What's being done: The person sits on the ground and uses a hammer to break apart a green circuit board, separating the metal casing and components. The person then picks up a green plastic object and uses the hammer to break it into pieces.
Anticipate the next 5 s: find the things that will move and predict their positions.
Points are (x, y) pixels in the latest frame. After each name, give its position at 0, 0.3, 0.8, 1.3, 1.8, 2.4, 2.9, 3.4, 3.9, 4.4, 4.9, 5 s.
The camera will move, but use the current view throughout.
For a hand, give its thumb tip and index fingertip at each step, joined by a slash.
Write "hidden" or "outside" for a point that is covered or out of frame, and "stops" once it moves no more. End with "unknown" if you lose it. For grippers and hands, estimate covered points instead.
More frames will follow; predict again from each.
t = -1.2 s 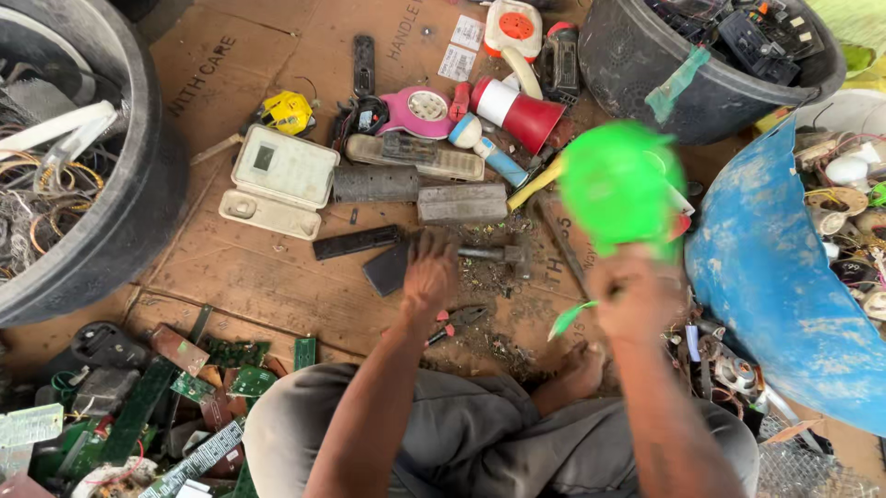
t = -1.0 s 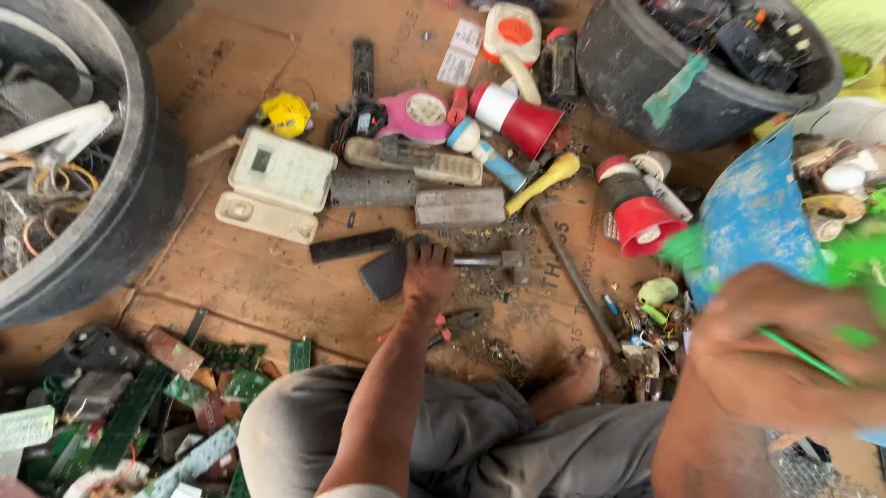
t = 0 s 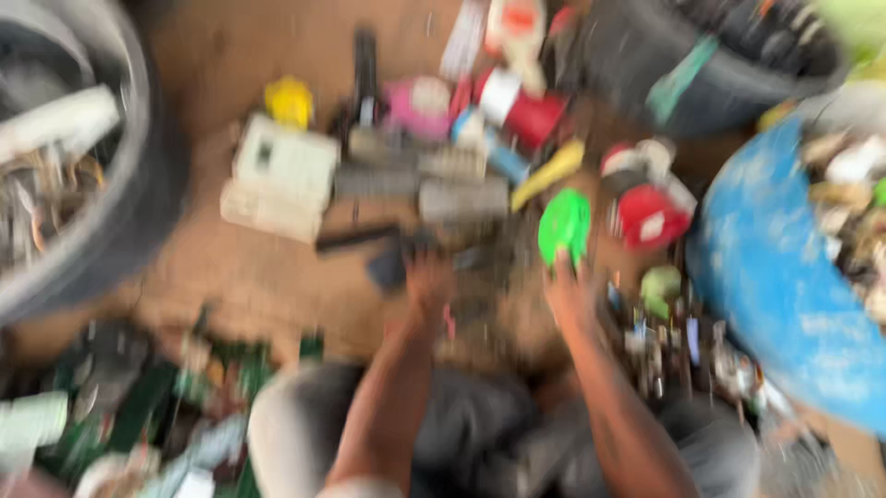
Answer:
round green plastic lamp: (565, 228) (837, 331) (504, 272) (492, 270) (492, 277) (703, 275) (668, 212) (559, 267) (561, 268) (536, 264) (818, 346) (572, 235)
metal hammer: (473, 257) (486, 277) hidden hidden hidden (476, 271) stops
left hand: (450, 288)/(445, 273) (450, 287)/(444, 283) (467, 264)/(468, 265) (469, 258)/(478, 243) (461, 255)/(482, 251) (547, 287)/(538, 294) (540, 303)/(541, 291) (520, 308)/(520, 307) (528, 332)/(521, 331) (431, 245)/(430, 241) (456, 291)/(447, 283) (453, 292)/(449, 280)
right hand: (553, 275)/(562, 274) (572, 296)/(593, 283) (512, 317)/(520, 305) (525, 310)/(552, 292) (528, 302)/(509, 319) (601, 277)/(602, 272) (596, 261)/(590, 266) (568, 279)/(558, 292) (548, 288)/(566, 270) (552, 285)/(562, 287) (613, 263)/(613, 255) (567, 278)/(566, 276)

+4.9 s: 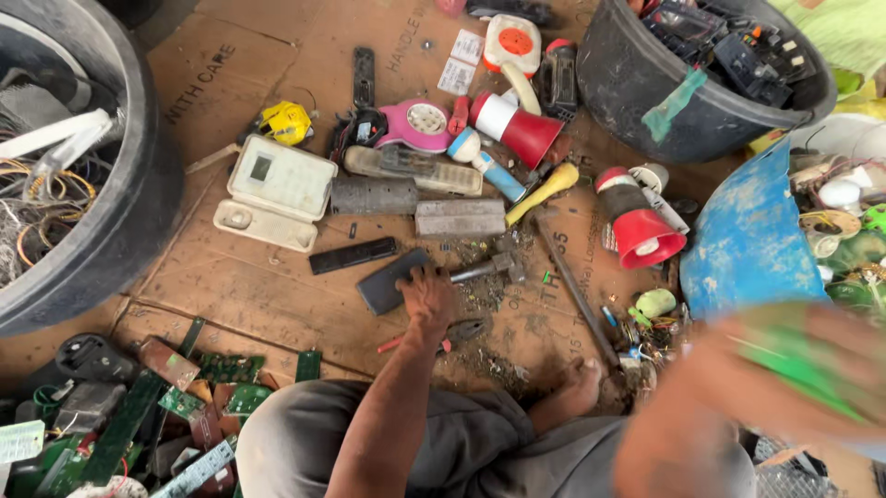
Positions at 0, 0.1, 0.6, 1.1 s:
round green plastic lamp: (817, 353) (569, 233) (825, 363) (646, 216)
right hand: (613, 265)/(612, 256) (564, 277)/(563, 274) (586, 270)/(586, 257) (634, 258)/(613, 273)

